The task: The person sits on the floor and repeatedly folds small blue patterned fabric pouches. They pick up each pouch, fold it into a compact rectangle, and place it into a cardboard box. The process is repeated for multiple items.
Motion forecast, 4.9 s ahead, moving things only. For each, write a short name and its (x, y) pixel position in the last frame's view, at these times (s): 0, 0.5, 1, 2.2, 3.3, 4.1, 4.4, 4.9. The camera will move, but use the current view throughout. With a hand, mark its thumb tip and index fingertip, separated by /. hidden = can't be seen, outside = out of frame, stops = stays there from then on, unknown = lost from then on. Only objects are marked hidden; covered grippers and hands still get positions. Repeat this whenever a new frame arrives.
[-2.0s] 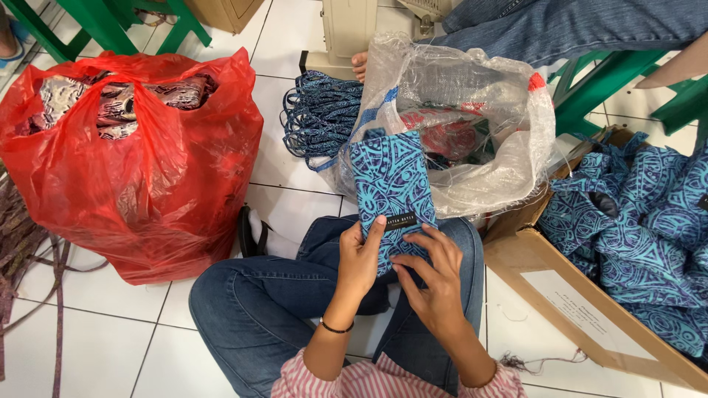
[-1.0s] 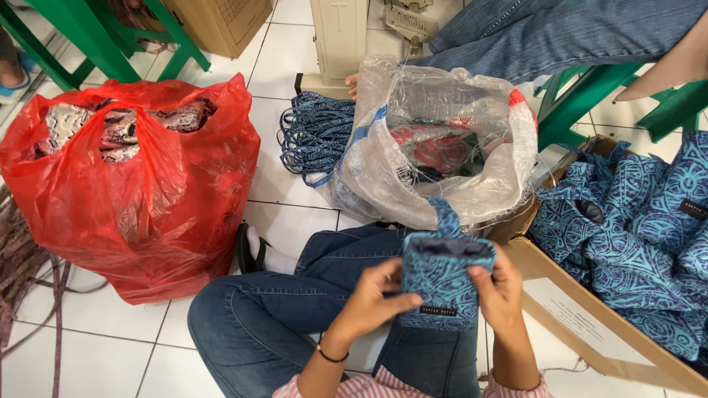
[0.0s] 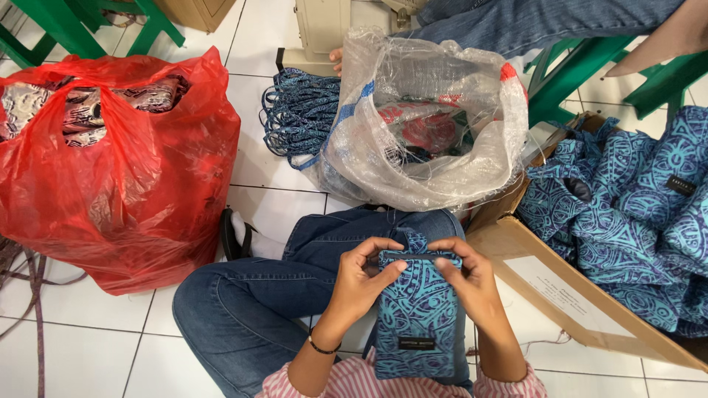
blue patterned fabric pouch: (418, 314) (417, 311) (415, 304) (411, 275) (412, 274) (411, 269) (386, 266) (395, 266)
left hand: (403, 265)/(402, 251) (408, 263)/(406, 252) (401, 251)/(399, 241) (408, 261)/(406, 245) (409, 265)/(407, 245) (408, 264)/(406, 254) (383, 261)/(382, 255) (392, 259)/(390, 251)
right hand: (438, 265)/(430, 253) (431, 272)/(430, 263) (428, 281)/(422, 266) (410, 259)/(421, 222) (420, 255)/(423, 223) (418, 256)/(426, 218) (505, 279)/(500, 270) (462, 305)/(469, 299)

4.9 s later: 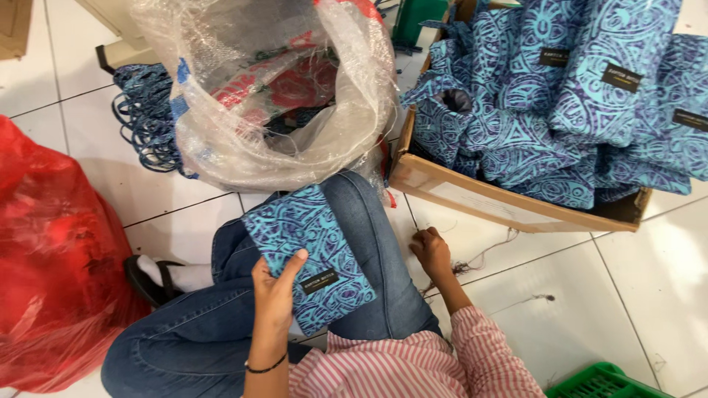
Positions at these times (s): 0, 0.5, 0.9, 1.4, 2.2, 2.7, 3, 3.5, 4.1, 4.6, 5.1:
blue patterned fabric pouch: (309, 259) (321, 266) (292, 268) (270, 270) (259, 272) (260, 271) (259, 264) (288, 264) (662, 108) (668, 96) (681, 85)
small white chalk piece: hidden (408, 230) (314, 252) (296, 258) (284, 259) (285, 254) (286, 251) hidden hidden hidden hidden
left hand: (302, 254)/(299, 246) (323, 256)/(319, 249) (306, 265)/(303, 258) (293, 270)/(287, 267) (281, 274)/(276, 271) (281, 272)/(274, 269) (281, 270)/(271, 269) (267, 246)/(288, 249) (321, 230)/(331, 206) (329, 233)/(330, 218) (301, 204)/(295, 189)
right hand: (412, 246)/(416, 237) (410, 240)/(410, 228) (317, 255)/(318, 241) (299, 261)/(301, 251) (291, 261)/(289, 252) (291, 259)/(288, 250) (292, 254)/(289, 245) (405, 207)/(397, 207) (662, 165)/(662, 189) (707, 110)/(707, 112) (374, 133)/(367, 123)

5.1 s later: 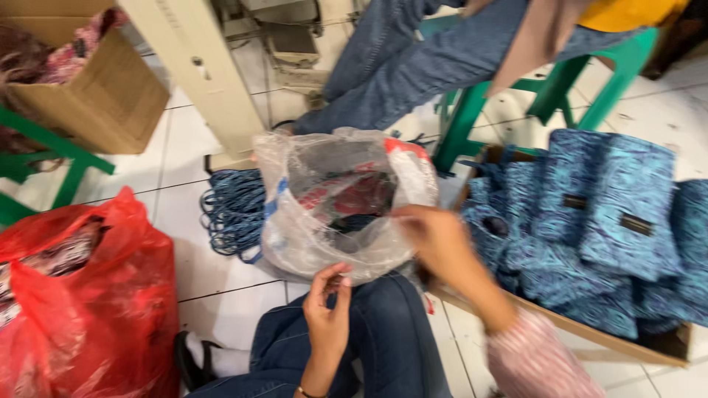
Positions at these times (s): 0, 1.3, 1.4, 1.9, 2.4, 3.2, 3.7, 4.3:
blue patterned fabric pouch: hidden (351, 179) (364, 163) (350, 316) (348, 370) (373, 344) (388, 340) (392, 335)
left hand: (346, 284)/(343, 270) (284, 263)/(263, 254) (264, 257)/(246, 250) (326, 286)/(330, 254) (345, 324)/(368, 314) (348, 338)/(340, 307) (358, 309)/(355, 299) (368, 299)/(370, 289)
right hand: (416, 229)/(410, 220) (361, 197)/(361, 185) (387, 180)/(392, 163) (384, 273)/(374, 253) (366, 342)/(365, 318) (400, 325)/(401, 310) (402, 306)/(408, 305) (405, 291)/(414, 297)

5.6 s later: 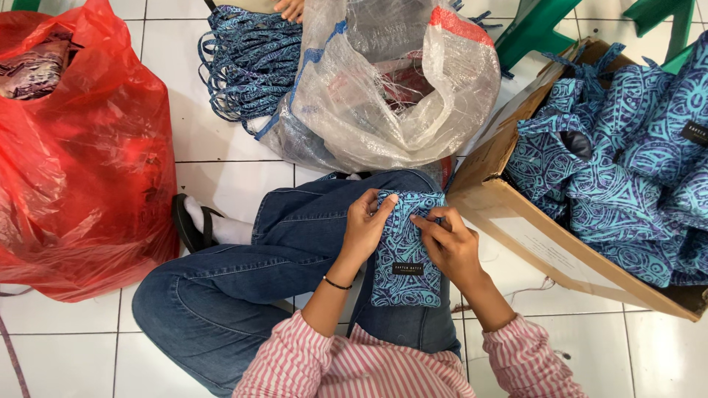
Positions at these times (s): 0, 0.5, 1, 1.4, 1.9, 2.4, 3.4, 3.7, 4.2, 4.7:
blue patterned fabric pouch: (408, 249) (409, 249) (409, 249) (409, 248) (409, 250) (414, 251) (422, 245) stops
small white chalk piece: hidden hidden hidden hidden hidden hidden (457, 234) (433, 232) (437, 228) (440, 228)
left hand: (394, 197)/(395, 203) (409, 222)/(396, 186) (409, 223)/(396, 188) (409, 222)/(395, 188) (413, 226)/(398, 189) (414, 241)/(404, 213) (420, 231)/(411, 216) stops
right hand: (424, 229)/(413, 216) (418, 228)/(420, 213) (415, 207)/(414, 189) (420, 210)/(434, 183) (422, 240)/(426, 224) (424, 242)/(426, 228) (460, 241)/(463, 222) (434, 236)/(439, 223) (438, 232)/(437, 220) (438, 232)/(438, 223)

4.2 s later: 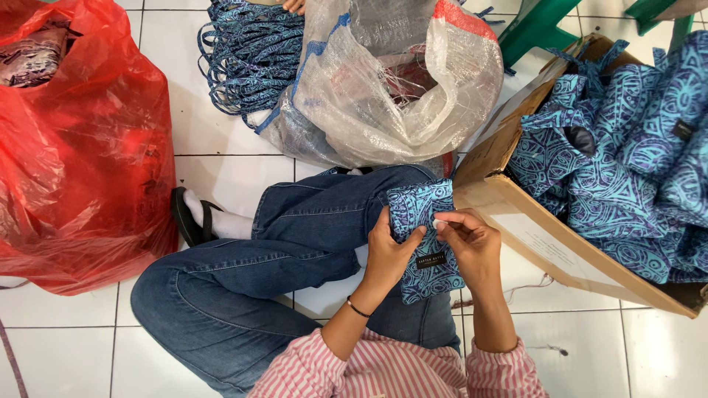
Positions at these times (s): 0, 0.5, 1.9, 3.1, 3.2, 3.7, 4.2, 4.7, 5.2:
blue patterned fabric pouch: (426, 241) (424, 242) (419, 241) (419, 242) (419, 242) (419, 242) (422, 242) (425, 238) (480, 208)
small white chalk piece: (438, 223) (440, 223) (423, 221) hidden hidden hidden hidden hidden hidden
left hand: (424, 227)/(412, 213) (422, 227)/(410, 213) (418, 226)/(406, 211) (417, 227)/(406, 211) (418, 227)/(406, 212) (417, 228)/(405, 211) (419, 229)/(407, 212) (413, 220)/(411, 204) (395, 199)/(405, 182)
right hand: (439, 227)/(437, 215) (439, 227)/(439, 218) (426, 221)/(428, 215) (423, 220)/(424, 217) (423, 220)/(425, 217) (421, 221)/(425, 218) (425, 223)/(430, 220) (487, 224)/(477, 225) (516, 240)/(529, 250)

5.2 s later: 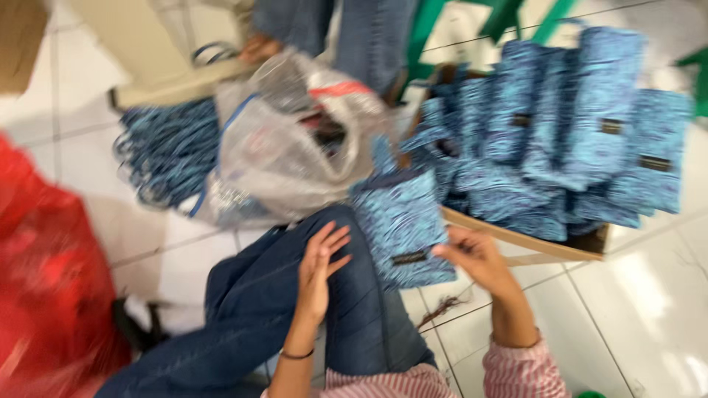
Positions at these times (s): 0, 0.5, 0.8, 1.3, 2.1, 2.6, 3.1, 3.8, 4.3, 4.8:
blue patterned fabric pouch: (403, 229) (665, 153) (648, 151) hidden hidden hidden hidden hidden hidden hidden
blue patterned fabric pouch: hidden hidden hidden hidden hidden hidden hidden (360, 200) (355, 267) (374, 283)
translucent woven plastic sack: (297, 144) (297, 144) (297, 144) (297, 144) (301, 163) (315, 146) (332, 158) (264, 156) stops
left hand: (323, 247)/(331, 227) (321, 248)/(322, 234) (319, 249)/(320, 235) (335, 252)/(336, 240) (270, 226)/(248, 210) (277, 240)/(250, 226) (213, 194)/(217, 203) (336, 268)/(261, 207) (353, 279)/(335, 257) (364, 284)/(340, 250)
right hand: (441, 248)/(455, 253) (702, 161)/(690, 172) outside (321, 132)/(316, 131) (259, 175)/(263, 174) (304, 165)/(312, 161) (347, 164)/(360, 159) (395, 210)/(417, 197) (417, 190)/(409, 172) (396, 271)/(395, 250)

